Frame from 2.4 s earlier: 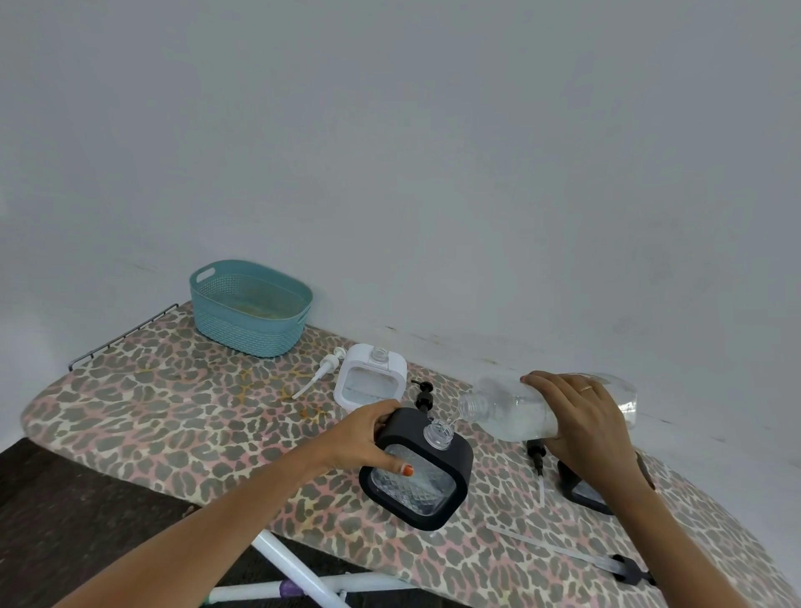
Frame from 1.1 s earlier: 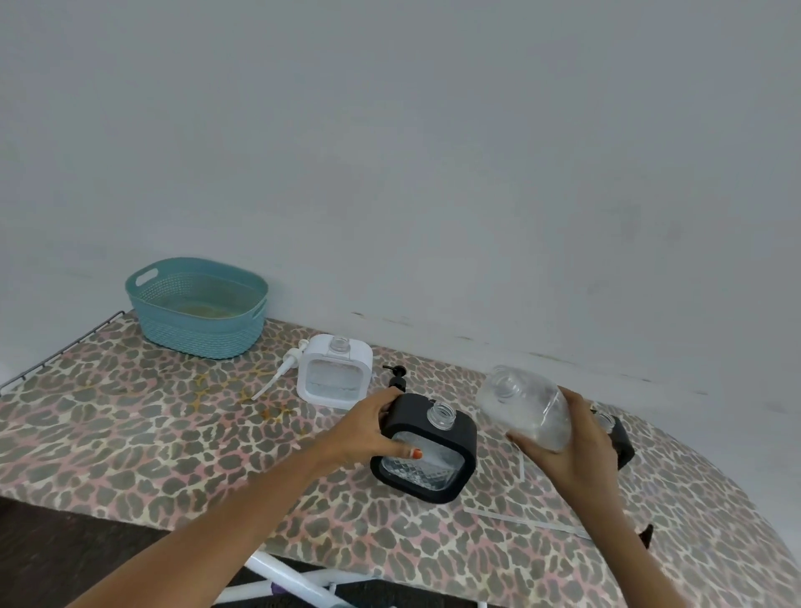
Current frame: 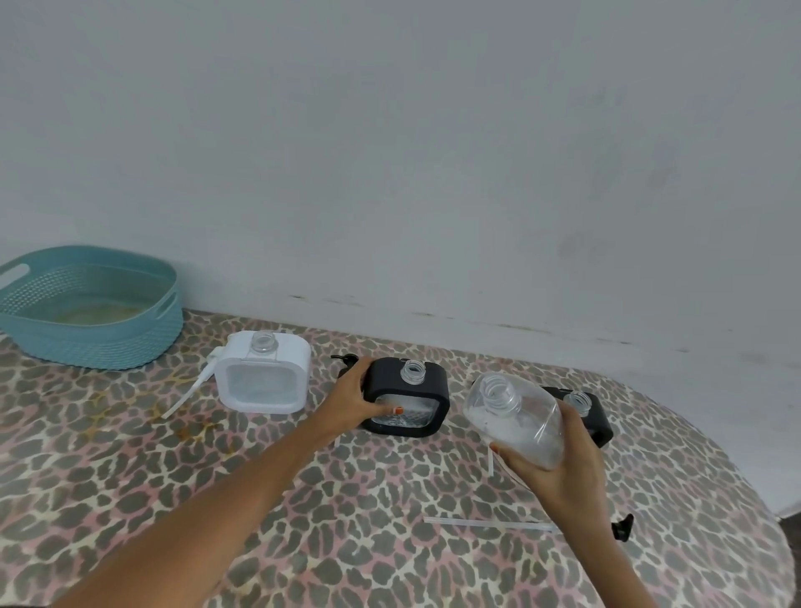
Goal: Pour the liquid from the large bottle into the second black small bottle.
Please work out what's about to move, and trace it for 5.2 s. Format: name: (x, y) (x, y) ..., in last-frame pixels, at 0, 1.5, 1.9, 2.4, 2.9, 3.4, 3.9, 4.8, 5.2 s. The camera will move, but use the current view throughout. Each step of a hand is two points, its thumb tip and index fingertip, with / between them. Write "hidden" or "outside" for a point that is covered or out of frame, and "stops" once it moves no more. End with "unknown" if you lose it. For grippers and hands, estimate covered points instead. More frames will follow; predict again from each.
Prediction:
large clear plastic bottle: (519, 422) (637, 488) (626, 482) (568, 475) (460, 453) (385, 424) (390, 431) (409, 414) (420, 411)
small black square bottle: (404, 396) (407, 419) stops
small black square bottle: (581, 416) (557, 425) (538, 397) (459, 381) (304, 440) (247, 503) (253, 518) (266, 511) (268, 511)
left hand: (401, 409)/(391, 367) (553, 433)/(535, 399) (528, 411)/(511, 368) (447, 389)/(425, 342) (290, 446)/(274, 389) (227, 514)/(227, 435) (231, 528)/(241, 448) (245, 519)/(249, 445) (249, 517)/(253, 444)
right hand: (490, 452)/(536, 402) (595, 492)/(654, 467) (578, 486)/(642, 460) (522, 481)/(588, 454) (428, 476)/(482, 423) (368, 461)/(395, 396) (349, 461)/(378, 397) (398, 435)/(380, 386) (406, 433)/(391, 385)

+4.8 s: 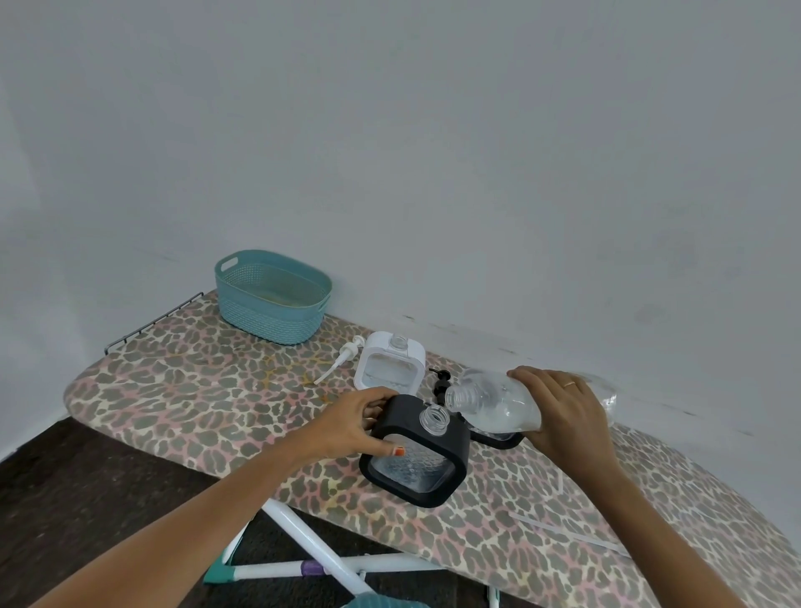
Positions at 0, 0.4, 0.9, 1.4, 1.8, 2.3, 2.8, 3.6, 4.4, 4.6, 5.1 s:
large clear plastic bottle: (528, 402) (533, 404) (534, 401) (536, 400) (539, 399) (540, 400) (542, 399) (543, 396) stops
right hand: (511, 421)/(515, 375) (516, 422)/(517, 380) (523, 424)/(519, 379) (523, 423)/(521, 378) (527, 419)/(522, 378) (535, 419)/(523, 377) (536, 420)/(523, 378) (544, 414)/(524, 376) (545, 417)/(526, 376) (547, 417)/(528, 375) (553, 413)/(528, 376)

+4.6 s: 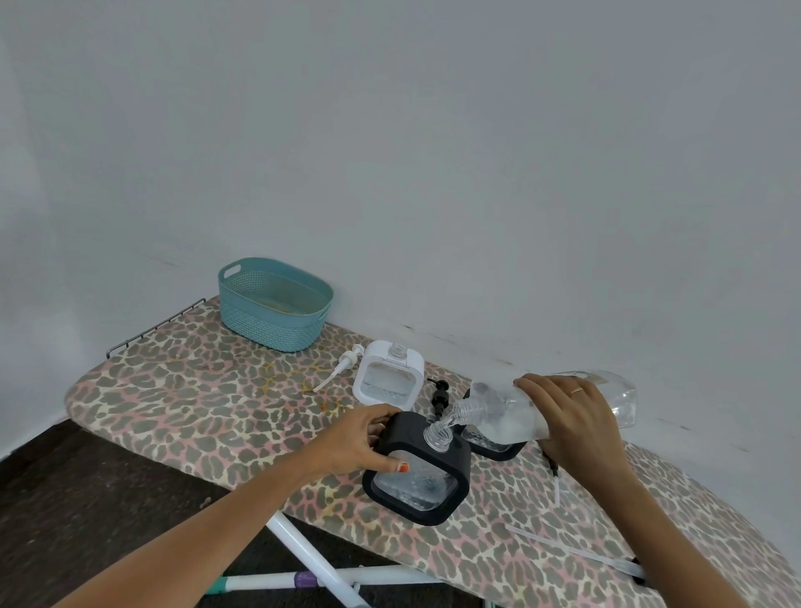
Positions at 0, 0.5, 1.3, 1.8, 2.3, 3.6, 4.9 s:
right hand: (544, 429)/(525, 387) (550, 425)/(525, 387) (562, 424)/(529, 386) (563, 425)/(529, 386) (566, 426)/(531, 388) (564, 421)/(528, 387) (572, 418)/(529, 386)

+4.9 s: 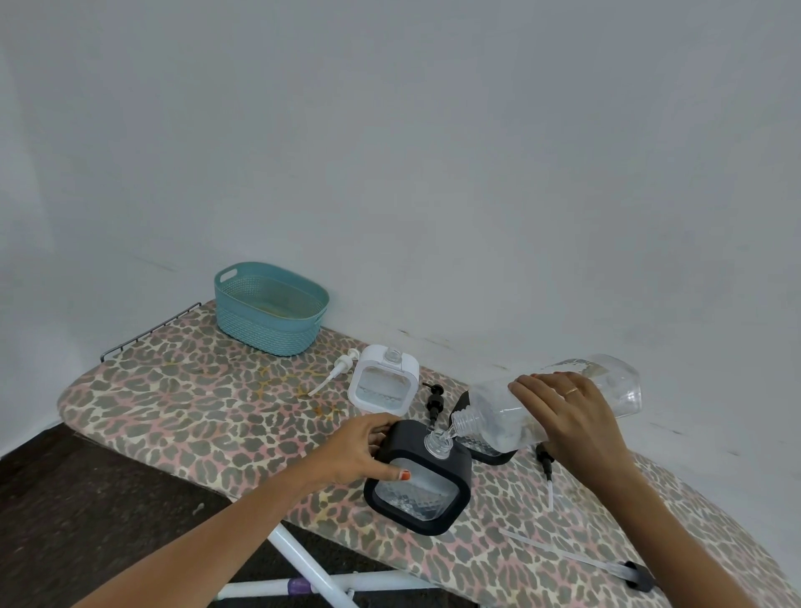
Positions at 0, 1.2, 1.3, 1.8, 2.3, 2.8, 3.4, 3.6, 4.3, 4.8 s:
large clear plastic bottle: (547, 404) (548, 399) (548, 398) (545, 398) (544, 396) (544, 402) (544, 433) (540, 438) (639, 498) (713, 515)
small black square bottle: (419, 478) (420, 479) (420, 479) (421, 479) (421, 478) (424, 479) (430, 477) (441, 473) (518, 492) (585, 486)
left hand: (410, 474)/(415, 425) (411, 477)/(417, 427) (411, 478)/(416, 426) (413, 477)/(417, 426) (412, 476)/(416, 425) (416, 477)/(419, 426) (421, 473)/(423, 426) (428, 471)/(431, 425) (512, 491)/(510, 445) (585, 482)/(574, 443)
right hand: (564, 421)/(521, 389) (553, 395)/(515, 384) (554, 395)/(516, 383) (554, 391)/(511, 386) (545, 394)/(509, 383) (550, 396)/(511, 390) (526, 461)/(528, 411) (512, 470)/(538, 422) (599, 500)/(646, 478) (660, 511)/(710, 502)

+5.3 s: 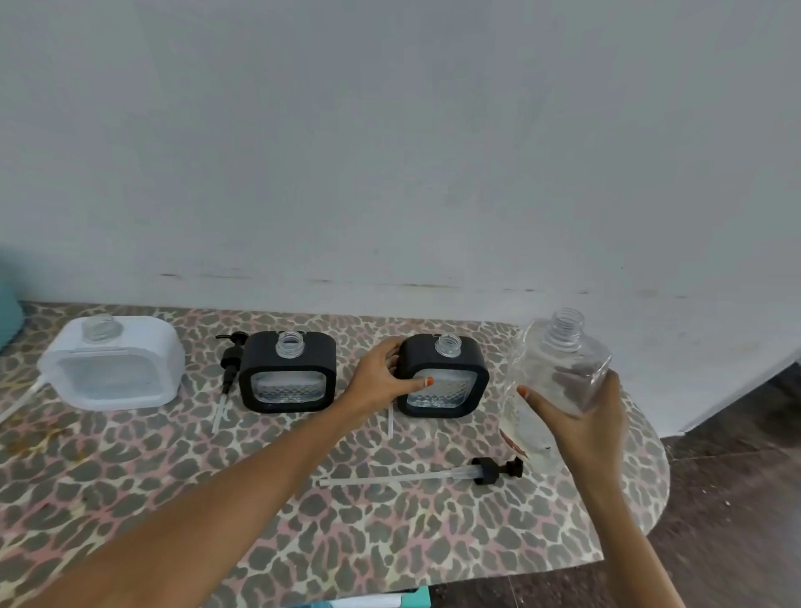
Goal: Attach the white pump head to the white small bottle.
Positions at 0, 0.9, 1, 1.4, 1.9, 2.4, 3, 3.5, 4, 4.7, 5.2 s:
large clear plastic bottle: (554, 389) (554, 345) (550, 344) (545, 345) (547, 348) (547, 348) hidden hidden hidden hidden hidden
white pump head with tube: (28, 395) (28, 395) (28, 395) (28, 395) (28, 395) (28, 395) (28, 395) (68, 399) (72, 382) (115, 220) (107, 240)
left hand: (429, 383)/(419, 345) (434, 392)/(424, 353) (434, 392)/(424, 354) (435, 392)/(423, 353) (430, 397)/(405, 329) (334, 387)/(325, 334) outside outside outside (84, 375)/(45, 321) (108, 351)/(91, 304)
right hand: (517, 391)/(566, 369) (547, 355)/(569, 319) (546, 355)/(564, 321) (542, 359)/(555, 325) (562, 368)/(601, 345) (466, 399)/(463, 384) (45, 381)/(54, 367) (37, 346)/(57, 325) (50, 336)/(61, 323) (58, 213)/(103, 183) (64, 242)/(96, 214)

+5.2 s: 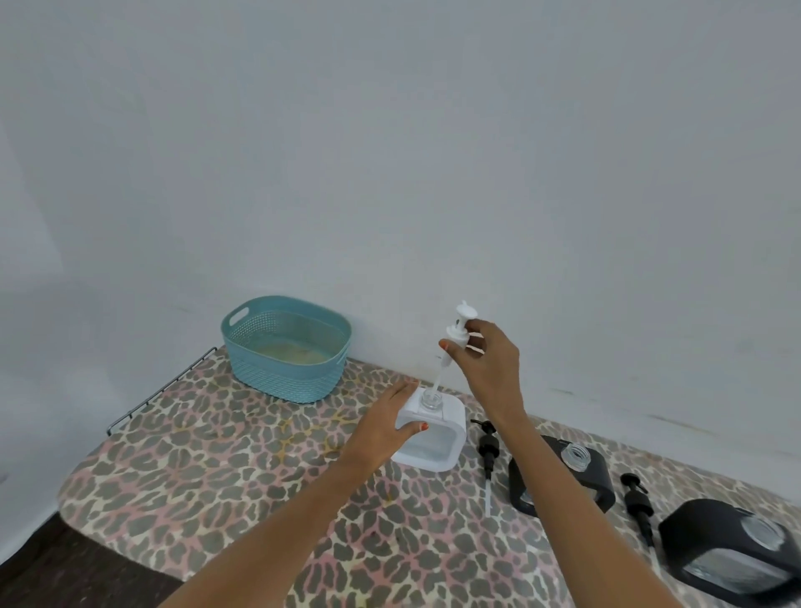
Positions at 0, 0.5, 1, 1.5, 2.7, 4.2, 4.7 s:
white pump head with tube: (453, 337) (436, 365) (434, 381) (436, 387) stops
right hand: (446, 339)/(462, 321) (425, 373)/(439, 351) (421, 391)/(434, 370) (415, 397)/(445, 391) (420, 396)/(434, 375) (425, 401)/(431, 380) (424, 400)/(436, 383)

